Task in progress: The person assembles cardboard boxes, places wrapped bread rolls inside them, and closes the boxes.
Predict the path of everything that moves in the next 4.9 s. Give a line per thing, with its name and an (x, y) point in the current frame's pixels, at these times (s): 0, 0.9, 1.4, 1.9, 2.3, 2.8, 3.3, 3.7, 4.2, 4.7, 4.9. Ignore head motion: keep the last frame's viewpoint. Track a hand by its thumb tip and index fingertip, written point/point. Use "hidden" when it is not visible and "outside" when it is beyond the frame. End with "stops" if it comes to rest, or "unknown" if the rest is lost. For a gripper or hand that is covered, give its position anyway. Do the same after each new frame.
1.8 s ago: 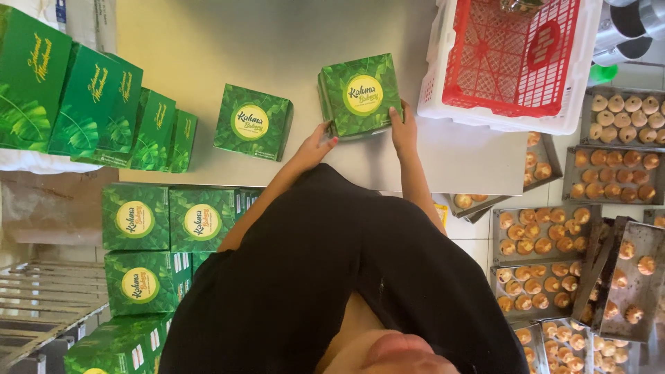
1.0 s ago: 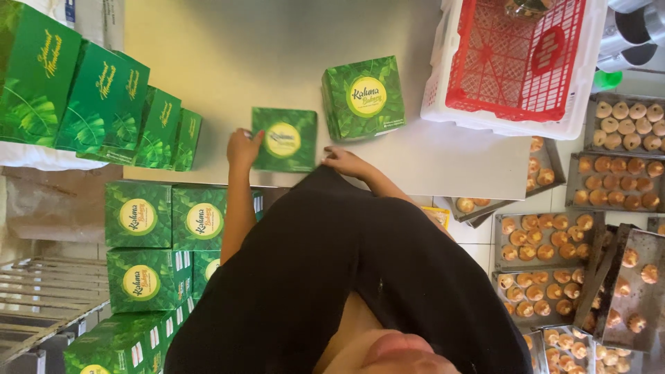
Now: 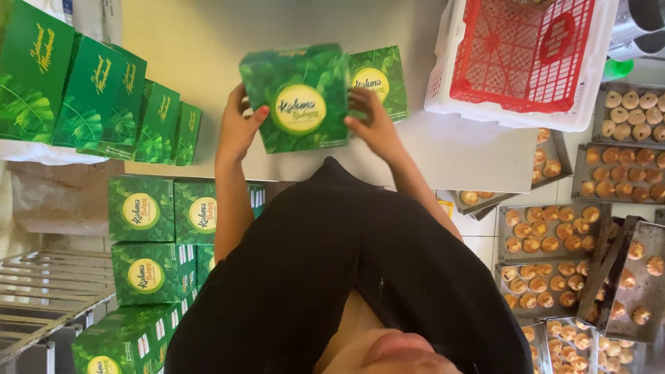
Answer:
green Kaluna Bakery cardboard box: (297, 101) (370, 83) (382, 78) (400, 73) (429, 74) (420, 69) (416, 62) (415, 61) (418, 62) (419, 70) (417, 73)
left hand: (269, 107)/(249, 82) (331, 78)/(329, 76) (345, 73)/(335, 70) (356, 78)/(339, 58) (406, 114)/(374, 45) (375, 98)/(362, 38) (378, 98)/(361, 41) (382, 100)/(361, 44) (383, 100)/(364, 44) (377, 99)/(364, 40) (375, 98)/(361, 39)
right hand: (346, 121)/(353, 91) (419, 94)/(419, 76) (431, 88)/(430, 71) (456, 69)/(443, 60) (482, 48)/(451, 52) outside outside outside outside outside outside

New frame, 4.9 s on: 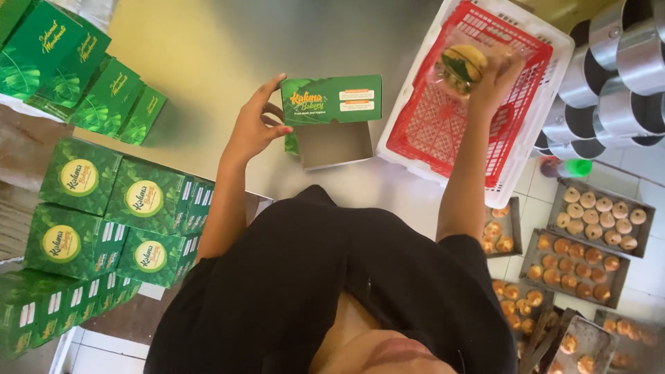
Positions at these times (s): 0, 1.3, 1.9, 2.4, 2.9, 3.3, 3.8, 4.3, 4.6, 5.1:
green Kaluna Bakery cardboard box: (332, 118) (315, 118) (321, 128) (317, 129) (322, 128) (326, 128) (327, 127) (327, 121) (325, 117) (324, 115)
plastic-wrapped bread roll: (461, 68) (309, 147) hidden hidden hidden hidden hidden hidden hidden hidden
left hand: (293, 132)/(282, 75) (282, 130)/(267, 72) (279, 142)/(276, 93) (273, 142)/(276, 109) (280, 142)/(281, 112) (280, 138)/(282, 110) (281, 139)/(287, 113) (284, 132)/(284, 105) stops
right hand: (495, 58)/(507, 54) (326, 131)/(332, 117) (371, 145)/(373, 144) (361, 138)/(360, 125) (360, 139)/(363, 123) (370, 137)/(370, 123) (369, 140)/(369, 122) (368, 137)/(373, 120) (366, 131)/(368, 115) (367, 124)/(366, 112)

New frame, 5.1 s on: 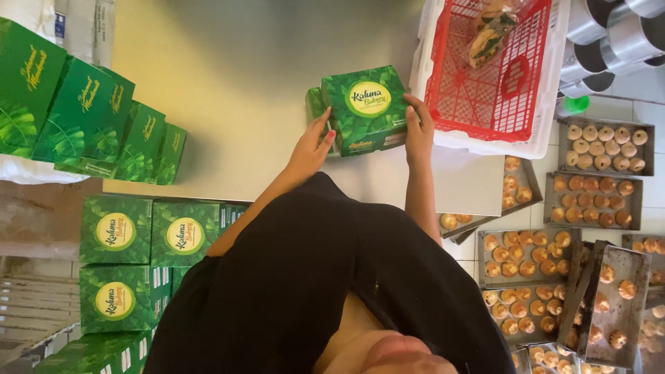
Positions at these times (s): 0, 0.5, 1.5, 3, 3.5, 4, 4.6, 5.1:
green Kaluna Bakery cardboard box: (367, 107) (367, 109) (361, 102) (349, 96) (345, 108) stops
green Kaluna Bakery cardboard box: (26, 85) (26, 85) (26, 85) (26, 85) (26, 85) (26, 85) (26, 85) (5, 84)
left hand: (333, 132)/(328, 108) (330, 132)/(328, 107) (329, 133)/(325, 108) (330, 148)/(329, 118) (327, 163)/(328, 136) (217, 128)/(202, 106) (52, 163)/outside (45, 152)/outside
right hand: (411, 107)/(405, 97) (417, 96)/(411, 85) (404, 106)/(397, 98) (386, 111)/(384, 100) (382, 120)/(380, 110) stops

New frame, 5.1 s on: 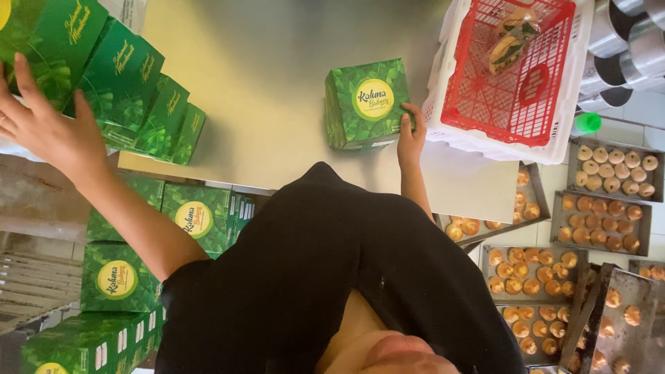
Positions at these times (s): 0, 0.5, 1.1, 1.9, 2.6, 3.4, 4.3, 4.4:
green Kaluna Bakery cardboard box: (44, 47) (40, 44) (34, 42) (271, 30) (379, 78) (384, 75) stops
left hand: (80, 111)/(25, 69) (47, 89)/(3, 79) outside (233, 77)/(190, 41) (349, 117)/(327, 83) (345, 113)/(335, 80) (383, 105)/(397, 55) (392, 107)/(406, 53)
right hand: (405, 114)/(404, 106) (405, 111)/(403, 102) (403, 109)/(402, 99) (407, 100)/(405, 89) (419, 112)/(422, 96) (431, 111)/(429, 100) (420, 138)/(438, 91) (400, 133)/(438, 89)

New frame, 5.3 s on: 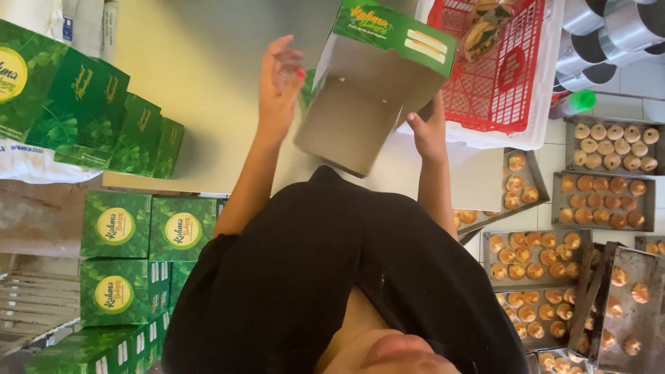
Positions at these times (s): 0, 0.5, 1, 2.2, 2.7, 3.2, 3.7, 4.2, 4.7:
green Kaluna Bakery cardboard box: (372, 88) (361, 84) (356, 86) (344, 85) (333, 72) (335, 70) (341, 68) (337, 68) (329, 74)
plastic-wrapped bread roll: (480, 39) (480, 39) (480, 39) (480, 39) (480, 39) (486, 36) (484, 33) (484, 35) (452, 67)
left hand: (306, 76)/(291, 42) (312, 90)/(312, 61) (316, 94)/(319, 69) (288, 51)/(308, 59) (274, 53)/(285, 48) (308, 75)/(266, 55) (316, 80)/(279, 58) (316, 81)/(281, 58) (312, 91)/(293, 71)
right hand: (409, 115)/(423, 75) (410, 88)/(409, 51) (412, 82)/(394, 61) (448, 41)/(413, 42) (478, 55)/(472, 59) (462, 48)/(486, 31) (456, 48)/(458, 41) (467, 43)/(471, 26) (466, 50)/(473, 52)

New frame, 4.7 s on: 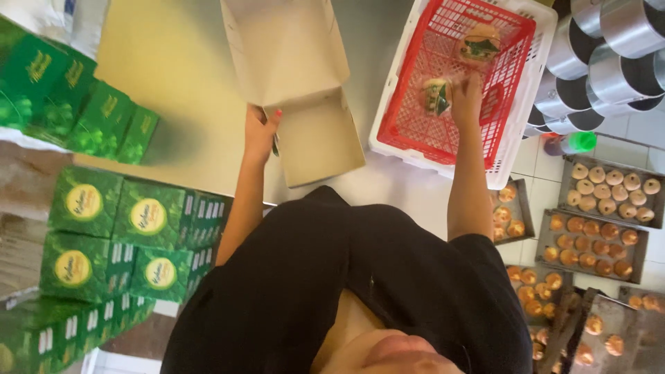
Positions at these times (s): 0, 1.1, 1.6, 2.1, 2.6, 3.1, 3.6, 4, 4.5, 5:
green Kaluna Bakery cardboard box: (300, 96) (301, 99) (300, 100) (302, 95) (309, 87) (311, 89) (327, 126) (320, 145) (312, 150) (299, 95)
plastic-wrapped bread roll: (437, 97) (307, 156) (314, 161) (309, 160) (319, 145) (319, 145) hidden hidden hidden hidden
left hand: (280, 111)/(265, 89) (282, 114)/(273, 95) (281, 114)/(275, 98) (283, 114)/(278, 102) (265, 88)/(240, 44) (264, 93)/(249, 40) (259, 121)/(269, 100) (260, 141)/(247, 114) (256, 129)/(270, 115) (256, 80)/(250, 77)
right hand: (456, 80)/(464, 83) (290, 140)/(291, 133) (291, 146)/(293, 144) (296, 149)/(288, 135) (381, 30)/(391, 33) (370, 54)/(374, 40) (363, 103)/(370, 93) (379, 134)/(373, 118) (343, 125)/(351, 100) (324, 62)/(325, 60)

